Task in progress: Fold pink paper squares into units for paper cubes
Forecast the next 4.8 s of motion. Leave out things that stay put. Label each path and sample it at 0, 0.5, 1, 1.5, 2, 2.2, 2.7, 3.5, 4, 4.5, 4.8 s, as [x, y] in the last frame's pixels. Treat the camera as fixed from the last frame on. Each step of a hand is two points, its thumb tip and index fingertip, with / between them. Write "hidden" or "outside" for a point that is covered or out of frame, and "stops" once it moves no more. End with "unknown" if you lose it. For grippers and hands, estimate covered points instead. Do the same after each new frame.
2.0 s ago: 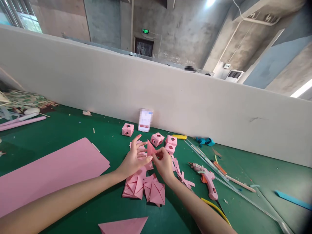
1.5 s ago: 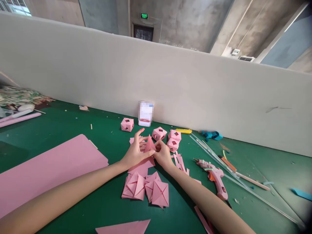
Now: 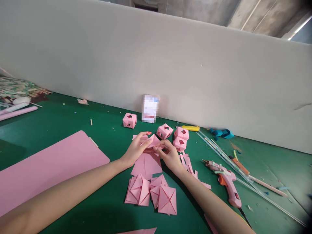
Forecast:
left hand: [153, 138]/[151, 134] [158, 146]/[154, 136] [159, 151]/[155, 137] [158, 151]/[156, 140] [158, 151]/[155, 141] [158, 152]/[156, 141] [156, 146]/[150, 135] [155, 143]/[149, 134] [154, 142]/[149, 134] stops
right hand: [155, 147]/[156, 148] [158, 143]/[161, 141] [158, 143]/[157, 146] [157, 143]/[157, 148] [157, 144]/[156, 148] [157, 144]/[156, 148] [155, 145]/[155, 145] [158, 143]/[159, 148] [160, 141]/[158, 147] [160, 140]/[158, 146] [160, 140]/[156, 144]

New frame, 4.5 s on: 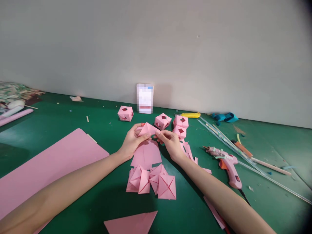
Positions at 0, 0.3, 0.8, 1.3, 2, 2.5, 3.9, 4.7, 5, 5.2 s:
pink folded paper square: [148, 130] [147, 130] [148, 129] [150, 128] [154, 127] [154, 127] [149, 134] [149, 138] stops
left hand: [151, 133]/[146, 125] [150, 132]/[145, 126] [150, 131]/[145, 125] [147, 129]/[141, 122] [147, 130]/[140, 118] [147, 129]/[136, 119] [153, 137]/[150, 126] [150, 140]/[150, 125] [149, 141]/[150, 127] [151, 141]/[151, 128]
right hand: [156, 131]/[155, 137] [156, 130]/[154, 135] [158, 130]/[161, 137] [159, 130]/[160, 137] [159, 129]/[161, 134] [160, 129]/[161, 134] [155, 132]/[158, 137] [153, 139]/[153, 140] [155, 136]/[155, 137] [155, 134]/[156, 135]

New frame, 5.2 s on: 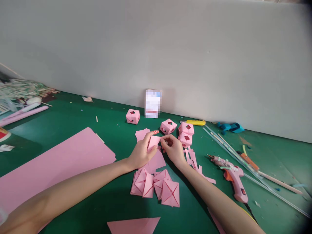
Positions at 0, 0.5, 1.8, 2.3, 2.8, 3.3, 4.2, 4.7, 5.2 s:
pink folded paper square: [154, 142] [154, 144] [156, 146] [156, 145] [155, 147] [155, 145] [157, 147] [163, 145] [165, 142]
left hand: [156, 146]/[157, 132] [156, 148]/[155, 132] [158, 142]/[155, 129] [155, 141]/[151, 131] [158, 141]/[153, 129] [155, 139]/[149, 128] [157, 142]/[154, 131] [155, 144]/[155, 134] [154, 143]/[156, 135]
right hand: [161, 139]/[161, 140] [164, 137]/[165, 138] [160, 143]/[160, 144] [162, 143]/[162, 144] [159, 143]/[161, 146] [163, 142]/[165, 143] [158, 140]/[160, 144] [168, 135]/[170, 141] [172, 133]/[173, 138]

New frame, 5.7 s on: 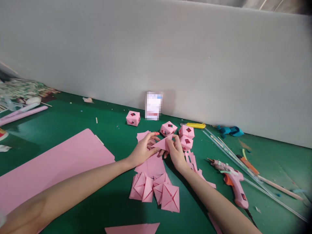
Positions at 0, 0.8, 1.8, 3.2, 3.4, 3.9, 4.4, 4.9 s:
pink folded paper square: [163, 144] [161, 137] [162, 141] [156, 140] [156, 140] [155, 141] [159, 136] [150, 140]
left hand: [160, 149]/[159, 136] [154, 136]/[156, 136] [160, 143]/[154, 147] [156, 138]/[153, 145] [157, 138]/[150, 146] [153, 135]/[154, 136] [150, 131]/[152, 133] [152, 135]/[150, 131]
right hand: [167, 136]/[168, 139] [164, 139]/[165, 135] [161, 141]/[158, 148] [160, 143]/[165, 151] [159, 144]/[162, 151] [165, 141]/[163, 139] [168, 137]/[168, 137] [159, 143]/[161, 143]

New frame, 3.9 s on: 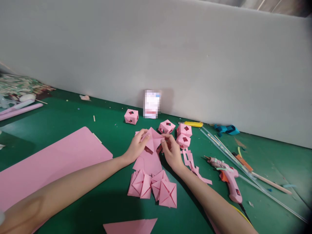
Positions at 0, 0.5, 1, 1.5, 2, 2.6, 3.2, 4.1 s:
left hand: [152, 133]/[152, 134] [148, 129]/[150, 132] [151, 133]/[148, 129] [156, 140]/[152, 131] [158, 142]/[154, 134] stops
right hand: [163, 139]/[161, 137] [166, 135]/[166, 135] [157, 141]/[159, 141] [153, 151]/[154, 142] [153, 149]/[155, 144] [153, 147]/[157, 148] [157, 141]/[158, 143] [158, 141]/[160, 144]

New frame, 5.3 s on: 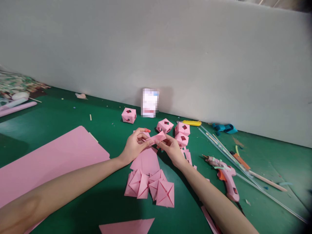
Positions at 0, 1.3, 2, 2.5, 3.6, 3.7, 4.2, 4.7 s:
pink folded paper square: [156, 138] [157, 140] [155, 140] [156, 140] [150, 143] stops
left hand: [154, 140]/[149, 133] [154, 141]/[149, 133] [154, 142]/[149, 133] [154, 141]/[149, 134] [156, 146]/[152, 131] [156, 145]/[152, 130] [156, 146]/[152, 129] [153, 144]/[150, 128]
right hand: [155, 140]/[159, 143] [157, 138]/[160, 143] [159, 137]/[160, 141] [159, 137]/[160, 140] [156, 141]/[155, 140] [156, 141]/[155, 140] [155, 141]/[154, 140] [154, 143]/[152, 139]

